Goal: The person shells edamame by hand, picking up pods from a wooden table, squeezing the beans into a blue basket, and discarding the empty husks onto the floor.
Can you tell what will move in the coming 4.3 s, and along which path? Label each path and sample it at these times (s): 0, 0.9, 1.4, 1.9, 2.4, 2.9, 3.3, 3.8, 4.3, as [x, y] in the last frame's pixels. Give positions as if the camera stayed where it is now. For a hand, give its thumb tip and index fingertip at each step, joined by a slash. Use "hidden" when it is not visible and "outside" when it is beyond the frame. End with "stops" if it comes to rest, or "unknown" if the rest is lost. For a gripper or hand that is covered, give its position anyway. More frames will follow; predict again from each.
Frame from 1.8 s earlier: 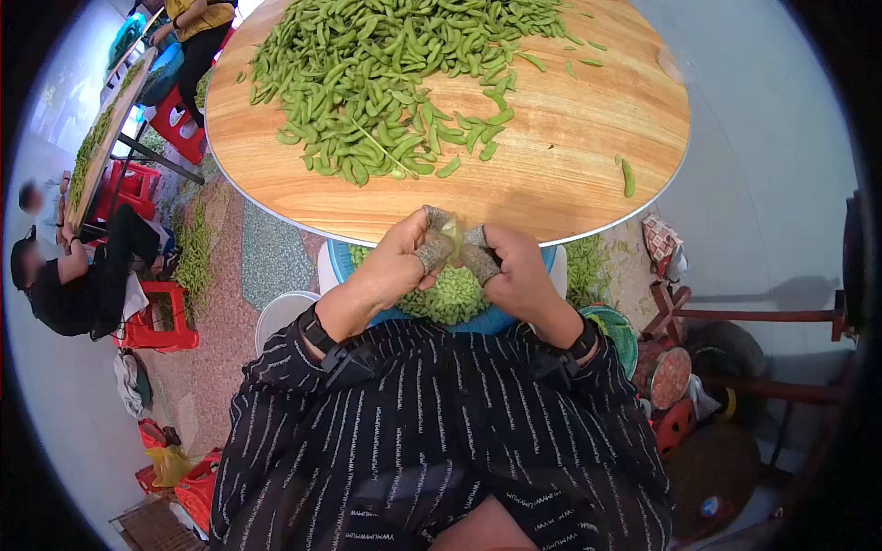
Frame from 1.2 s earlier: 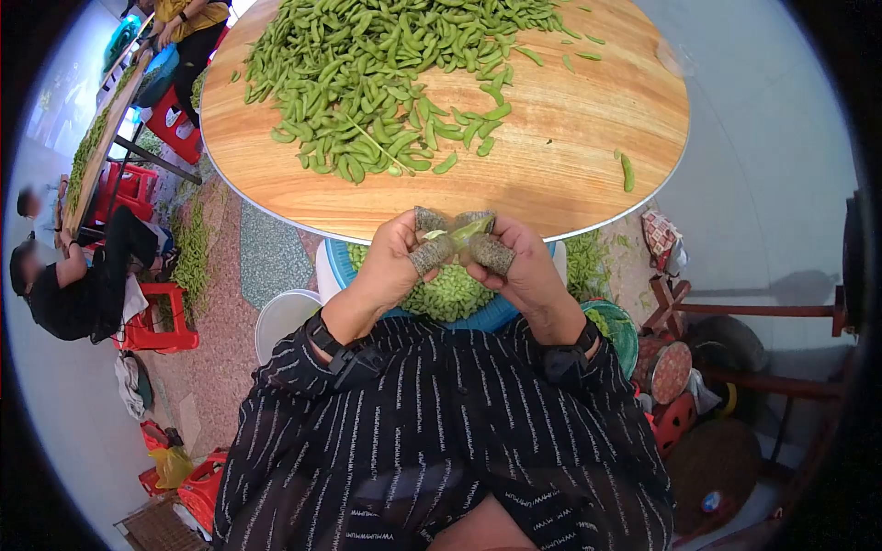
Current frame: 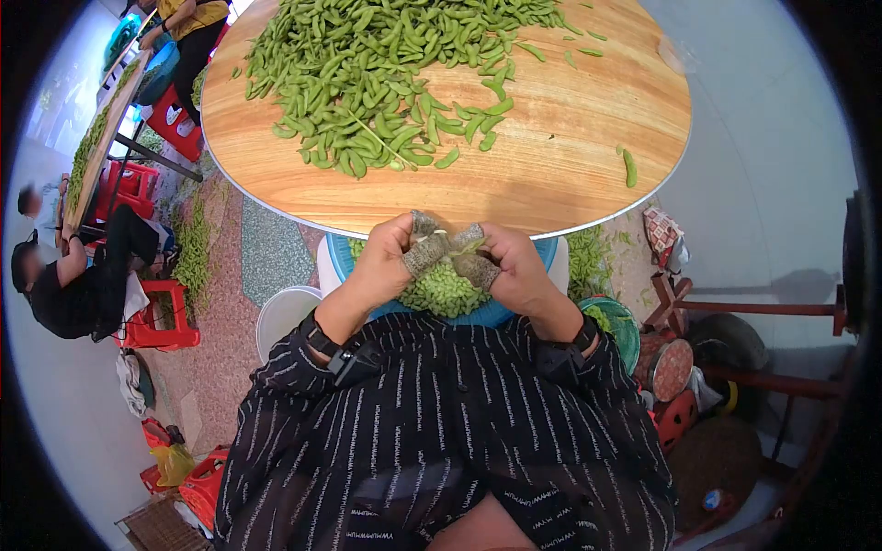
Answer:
green edamame pod: hidden hidden hidden hidden [460, 123] [477, 172] [477, 184] [483, 200] [480, 204]
left hand: [446, 241]/[446, 238] [393, 165]/[386, 160] [438, 139]/[422, 135] [427, 119]/[422, 111] [462, 130]/[464, 118] [462, 179]/[463, 159] [456, 203]/[463, 177] [459, 218]/[469, 193] [468, 225]/[470, 210]
right hand: [460, 264]/[453, 250] [589, 379]/[592, 378] [587, 337]/[587, 337] [550, 263]/[546, 257] [502, 210]/[494, 181] [491, 175]/[484, 156] [509, 197]/[493, 196] [500, 207]/[489, 205] [499, 212]/[485, 206]

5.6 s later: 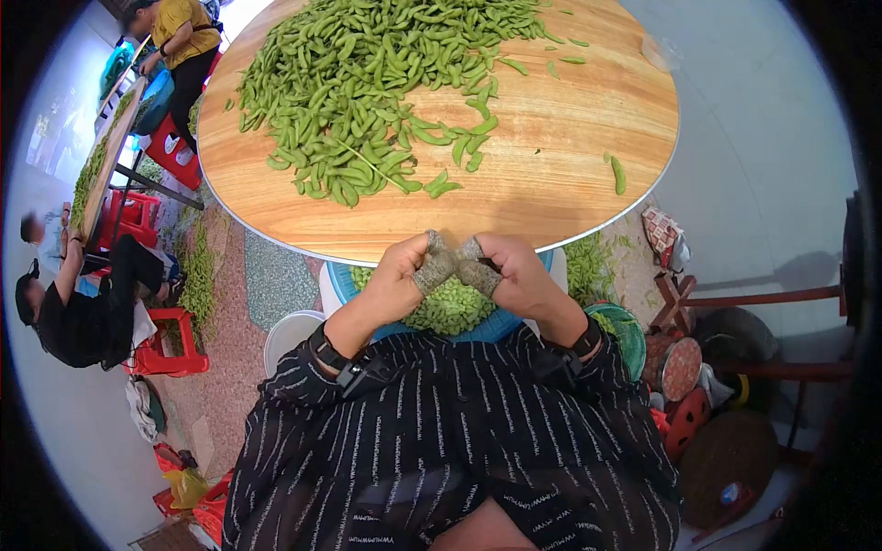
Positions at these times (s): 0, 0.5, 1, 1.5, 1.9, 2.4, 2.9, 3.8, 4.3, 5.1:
green edamame pod: [456, 253] [449, 259] [434, 270] [466, 286] hidden hidden hidden hidden hidden hidden
green edamame pod: hidden hidden hidden hidden hidden hidden [467, 214] [461, 224] [457, 233] [431, 259]
left hand: [453, 266]/[453, 259] [441, 270]/[448, 256] [433, 283]/[434, 265] [423, 301]/[437, 283] [417, 170]/[424, 158] [428, 148]/[425, 140] [446, 229]/[448, 210] [460, 245]/[457, 239] [446, 239]/[446, 238] [435, 261]/[444, 251]
right hand: [464, 272]/[459, 265] [459, 272]/[456, 273] [454, 287]/[454, 275] [484, 288]/[487, 282] [610, 327]/[617, 325] [533, 254]/[523, 237] [479, 234]/[470, 238] [459, 243]/[452, 241] [460, 254]/[462, 259] [456, 279]/[450, 267]

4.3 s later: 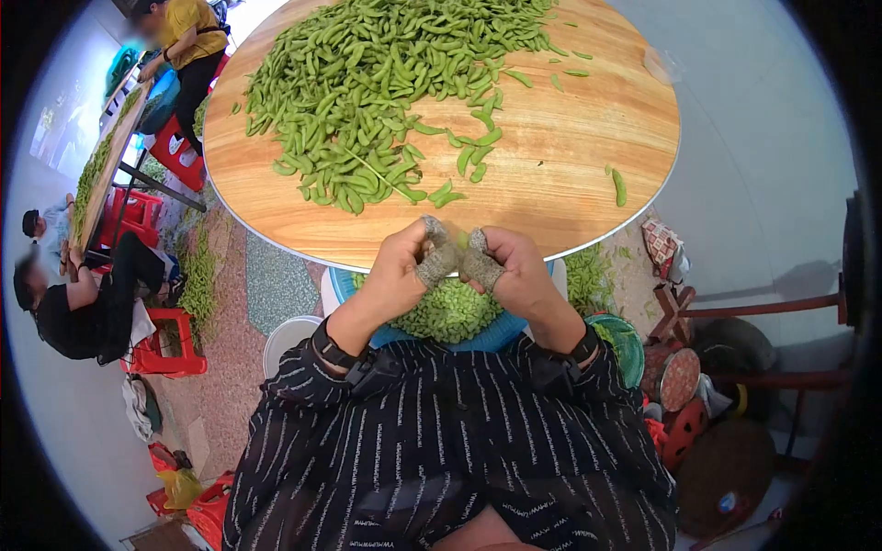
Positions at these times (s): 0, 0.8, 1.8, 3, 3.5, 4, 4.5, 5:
green edamame pod: [462, 242] [435, 267] hidden hidden hidden hidden hidden hidden
green edamame pod: hidden hidden [458, 255] [466, 261] [458, 268] [437, 283] [435, 276] hidden
left hand: [451, 248]/[451, 247] [438, 270]/[448, 260] [443, 290]/[438, 265] [435, 294]/[447, 270] [438, 270]/[448, 273] [433, 287]/[441, 271] [425, 294]/[436, 288] [450, 237]/[446, 221]
right hand: [464, 263]/[465, 268] [459, 287]/[453, 276] [474, 277]/[471, 289] [469, 287]/[464, 291] [459, 294]/[449, 286] [459, 307]/[450, 291] [453, 303]/[450, 292] [617, 318]/[622, 314]

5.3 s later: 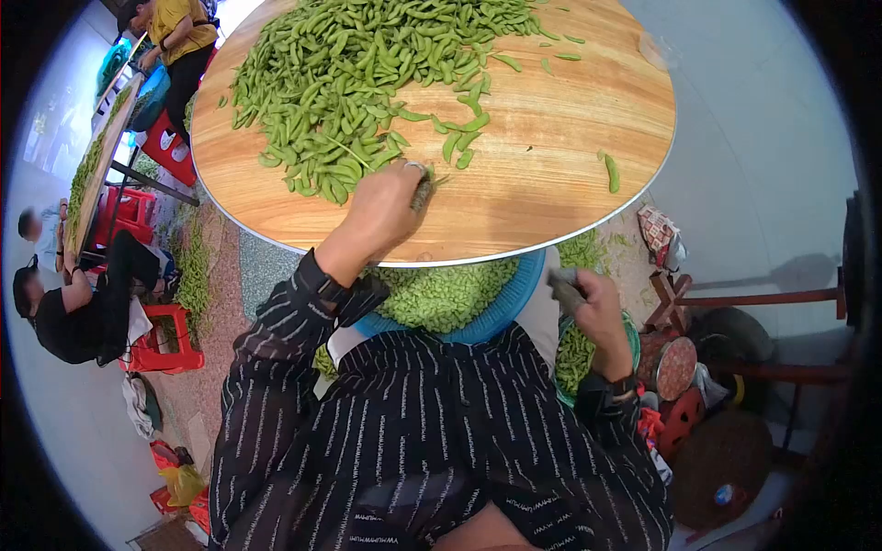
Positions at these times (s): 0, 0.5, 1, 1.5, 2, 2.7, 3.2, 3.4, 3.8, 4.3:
green edamame pod: hidden [437, 228] [444, 236] [449, 244] [448, 255] [438, 263] [436, 255] [431, 257] [451, 265] hidden
left hand: [422, 192]/[411, 183] [422, 233]/[422, 239] [428, 239]/[427, 245] [432, 269]/[441, 244] [429, 262]/[423, 268] [428, 267]/[429, 275] [423, 274]/[420, 258] [421, 276]/[424, 255] [426, 278]/[435, 256] [482, 135]/[476, 126]
right hand: [557, 288]/[554, 284] [447, 257]/[440, 251] [446, 255]/[440, 252] [449, 265]/[441, 260] [449, 279]/[442, 273] [447, 275]/[434, 266] [442, 277]/[436, 262] [443, 280]/[441, 258] [467, 268]/[459, 267] [609, 321]/[613, 321]

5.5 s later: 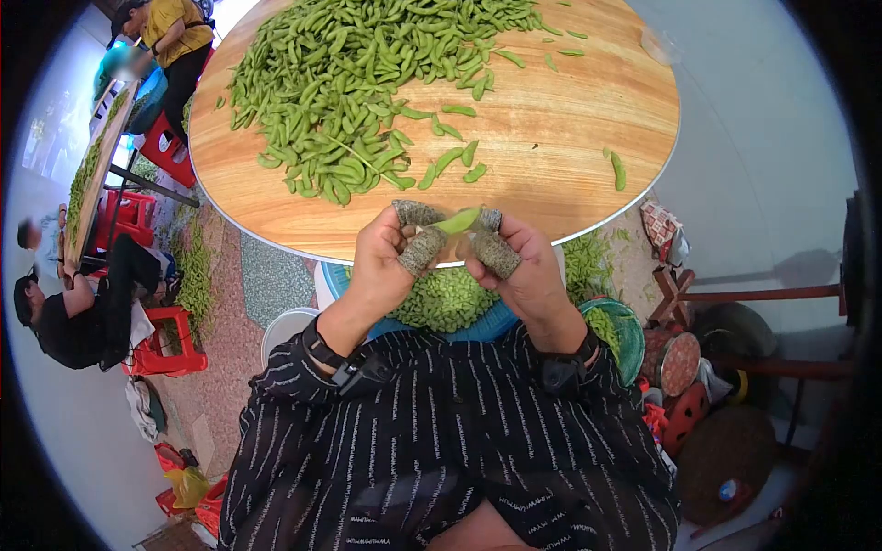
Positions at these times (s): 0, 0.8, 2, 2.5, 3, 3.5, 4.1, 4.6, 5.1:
green edamame pod: [458, 220] [465, 234] [527, 281] hidden hidden hidden hidden hidden hidden
left hand: [438, 238]/[437, 223] [448, 250]/[441, 230] [436, 314]/[458, 300] [374, 149]/[377, 142] [366, 127]/[365, 124] [457, 194]/[464, 169] [450, 243]/[450, 230] [440, 263]/[446, 240] [421, 272]/[435, 248]
right hand: [480, 237]/[465, 229] [466, 256]/[456, 240] [535, 295]/[535, 284] [590, 317]/[590, 306] [474, 240]/[465, 220] [472, 230]/[462, 202] [479, 229]/[470, 209] [473, 252]/[466, 250] [471, 258]/[465, 258]

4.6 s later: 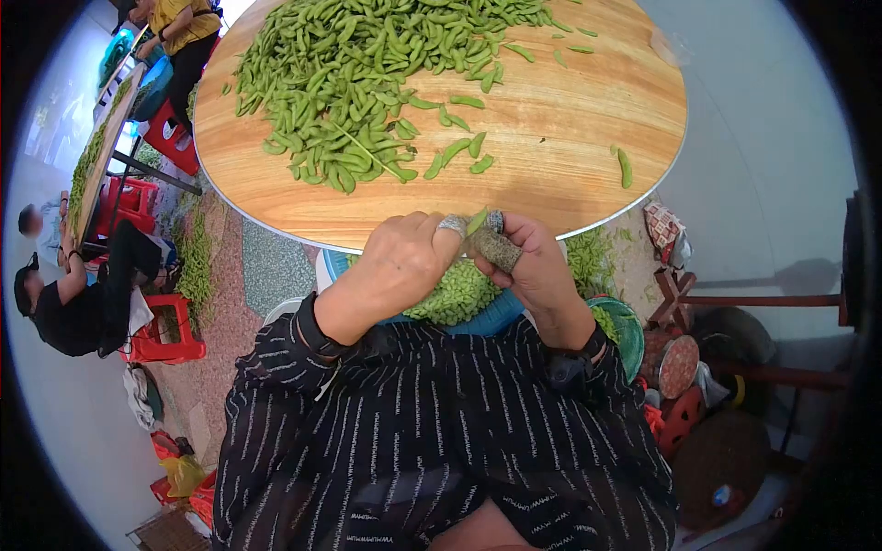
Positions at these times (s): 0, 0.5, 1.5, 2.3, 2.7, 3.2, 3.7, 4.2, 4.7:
green edamame pod: [475, 223] [474, 224] [466, 245] [435, 251] [430, 282] hidden hidden hidden hidden
green edamame pod: hidden hidden hidden hidden hidden [482, 140] [465, 161] [454, 196] [462, 205]
left hand: [445, 253]/[452, 229] [425, 261]/[440, 237] [450, 257]/[452, 254] [431, 268]/[439, 272] [432, 293]/[442, 273] [487, 150]/[470, 145] [459, 154]/[464, 157] [444, 186]/[440, 185] [444, 205]/[438, 198]
right hand: [479, 242]/[472, 240] [477, 248]/[471, 248] [470, 266]/[468, 251] [456, 280]/[449, 270] [461, 294]/[460, 281] [609, 321]/[608, 315] [521, 223]/[512, 200] [464, 216]/[460, 218] [457, 230]/[453, 230]

